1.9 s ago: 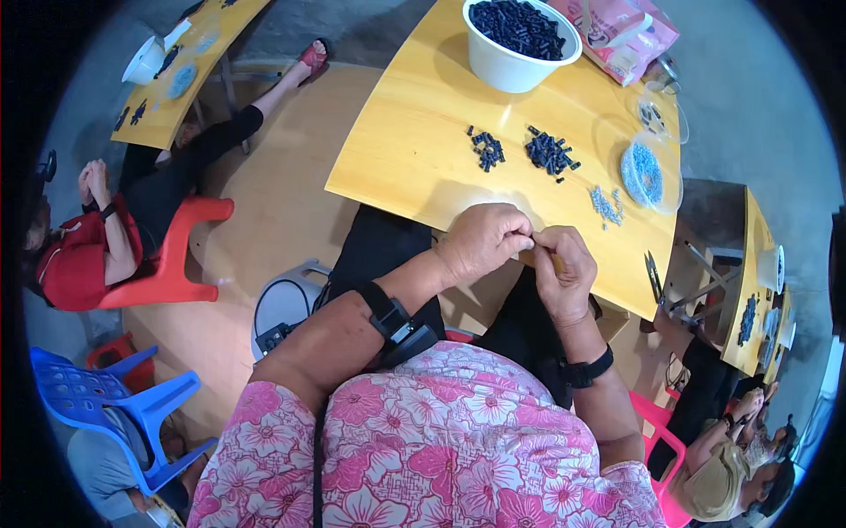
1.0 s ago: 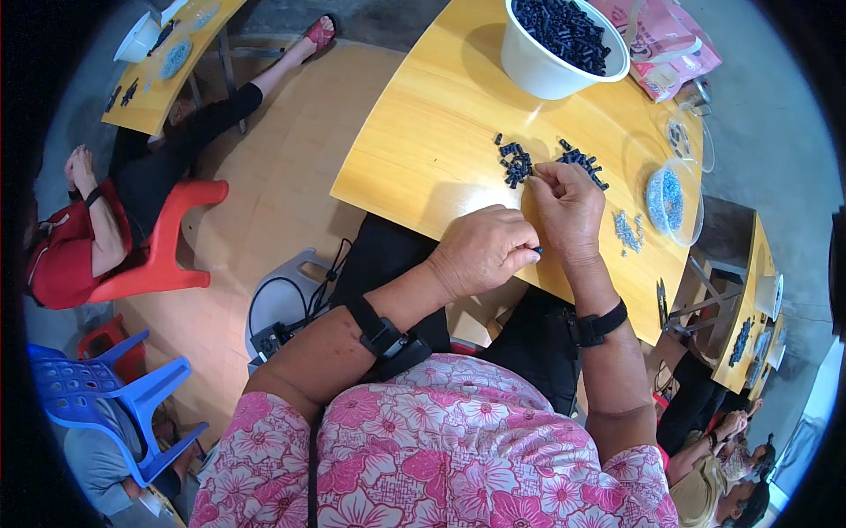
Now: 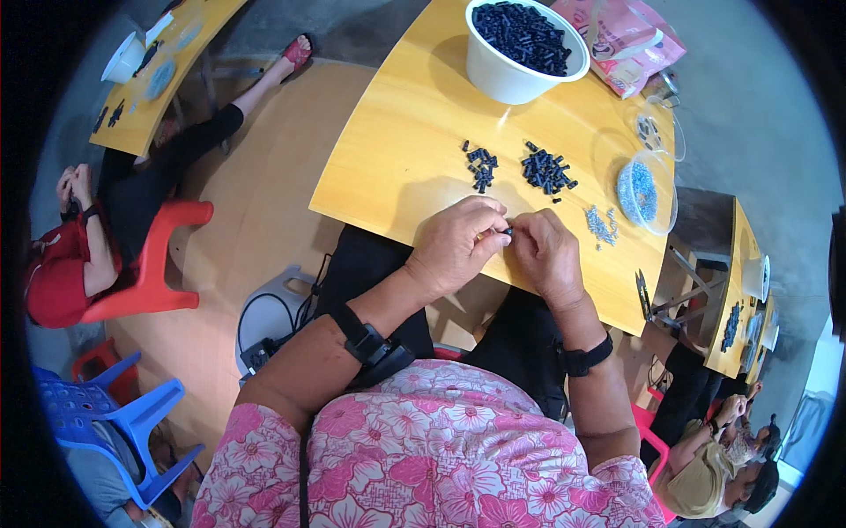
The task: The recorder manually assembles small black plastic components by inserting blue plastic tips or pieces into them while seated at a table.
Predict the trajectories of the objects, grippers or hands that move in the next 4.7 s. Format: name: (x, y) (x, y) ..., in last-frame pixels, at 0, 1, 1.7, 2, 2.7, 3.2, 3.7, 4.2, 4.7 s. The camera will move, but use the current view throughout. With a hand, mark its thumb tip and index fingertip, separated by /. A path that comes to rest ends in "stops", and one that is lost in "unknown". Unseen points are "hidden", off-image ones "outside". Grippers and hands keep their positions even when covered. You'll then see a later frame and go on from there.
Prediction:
left hand: (502, 234)/(500, 225) (507, 237)/(507, 233) (503, 239)/(499, 233) (504, 242)/(499, 235) (503, 244)/(498, 237) (505, 247)/(497, 239) (504, 248)/(497, 242) (505, 248)/(498, 241) (505, 243)/(501, 236)

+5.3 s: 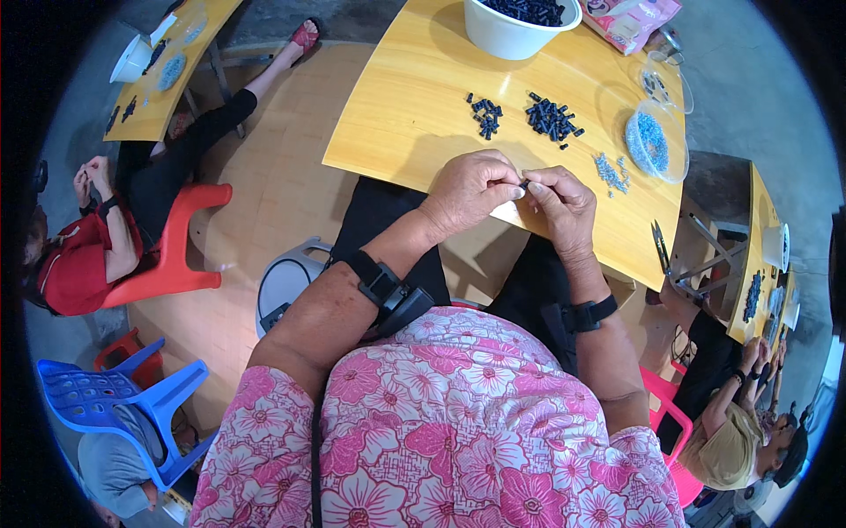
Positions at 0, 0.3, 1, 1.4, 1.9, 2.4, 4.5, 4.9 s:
left hand: (516, 191)/(511, 188) (515, 186)/(512, 185) (518, 190)/(524, 158) (520, 210)/(531, 168) (521, 211)/(527, 171) (524, 212)/(523, 175) (509, 211)/(526, 181) (511, 215)/(528, 184)
right hand: (531, 188)/(525, 182) (518, 199)/(523, 172) (517, 195)/(526, 166) (516, 197)/(521, 170) (516, 199)/(519, 171) (514, 200)/(517, 170) (585, 190)/(586, 176) (562, 153)/(562, 141)

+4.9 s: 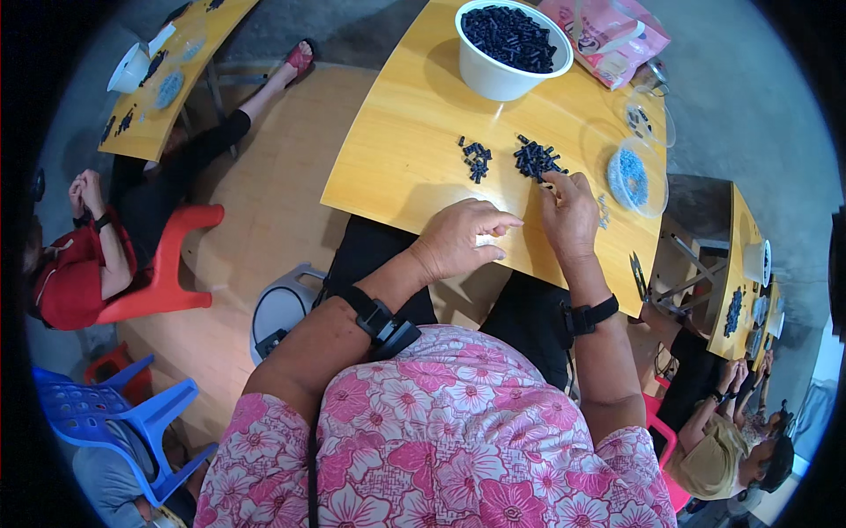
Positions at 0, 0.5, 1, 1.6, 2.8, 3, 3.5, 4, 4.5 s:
small black plastic tube: hidden (544, 185) (526, 194) (517, 219) (503, 229) stops
left hand: (497, 253)/(514, 223) (497, 253)/(515, 224) (498, 247)/(508, 223) (507, 232)/(502, 221) (495, 234)/(495, 227) stops
right hand: (546, 191)/(546, 179) (544, 189)/(543, 183) (533, 200)/(534, 195) (520, 227)/(521, 219) (512, 229)/(509, 227) (520, 231)/(519, 228) (590, 235)/(593, 233) stops

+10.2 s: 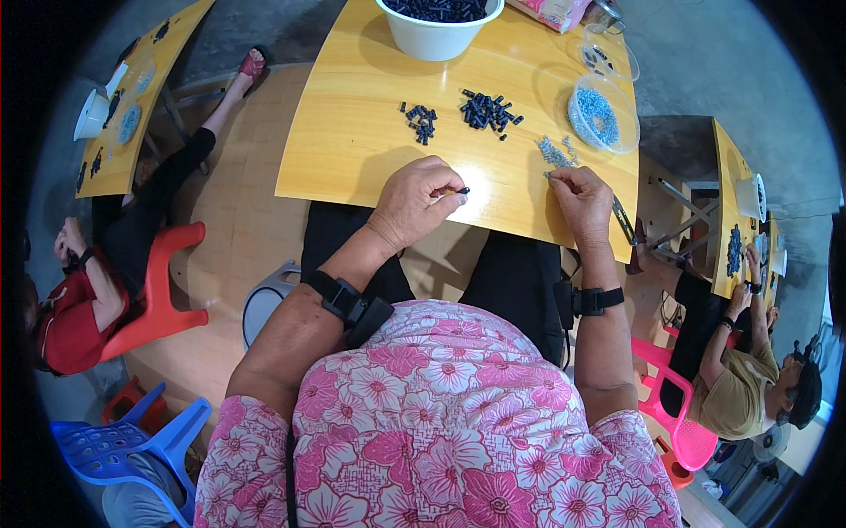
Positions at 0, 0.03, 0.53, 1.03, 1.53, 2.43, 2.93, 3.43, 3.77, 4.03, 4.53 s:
small black plastic tube: (463, 191) (463, 191) (463, 191) (464, 191) (462, 190) (464, 191) (464, 191) (464, 191) (465, 190) (471, 174) (474, 165)
tiny light blue plastic tip: (546, 174) (546, 174) (545, 174) (544, 173) (543, 172) (543, 172) (544, 170) (544, 166) (533, 170) (523, 168) (504, 165)
left hand: (460, 197)/(454, 192) (460, 197)/(454, 191) (459, 197)/(453, 191) (460, 197)/(455, 190) (459, 197)/(455, 191) (461, 200)/(455, 194) (461, 198)/(457, 191) (462, 198)/(456, 191) (461, 197)/(457, 191) (464, 184)/(461, 180) (467, 157)/(480, 167)
right hand: (555, 180)/(557, 176) (555, 180)/(557, 176) (554, 180)/(554, 178) (552, 178)/(554, 176) (551, 175)/(553, 179) (550, 177)/(551, 176) (551, 174)/(554, 175) (549, 172)/(552, 172) (537, 174)/(538, 177) (526, 173)/(526, 178) (510, 169)/(511, 170)

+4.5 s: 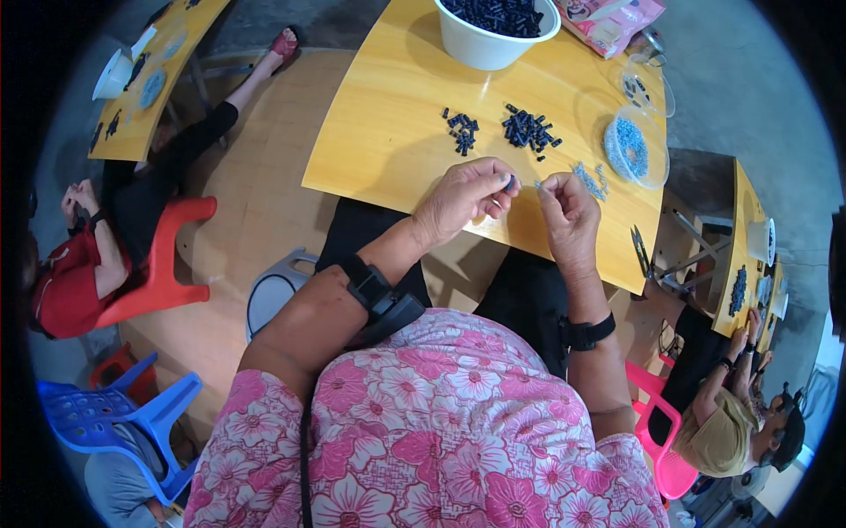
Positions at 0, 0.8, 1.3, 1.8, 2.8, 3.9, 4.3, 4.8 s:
small black plastic tube: (510, 183) (521, 187) (525, 190) (524, 185) (524, 199) stops
tiny light blue plastic tip: (538, 186) (531, 190) (530, 193) (532, 189) (531, 199) stops
left hand: (505, 175)/(515, 186) (518, 189)/(517, 189) (524, 191)/(519, 190) (521, 186)/(517, 195) (523, 200)/(525, 197) (515, 199)/(524, 194) (510, 206)/(520, 197) (514, 206)/(518, 199)
right hand: (543, 191)/(544, 192) (533, 200)/(542, 196) (533, 202)/(540, 203) (535, 200)/(544, 195) (534, 205)/(541, 200) (527, 208)/(528, 207) stops

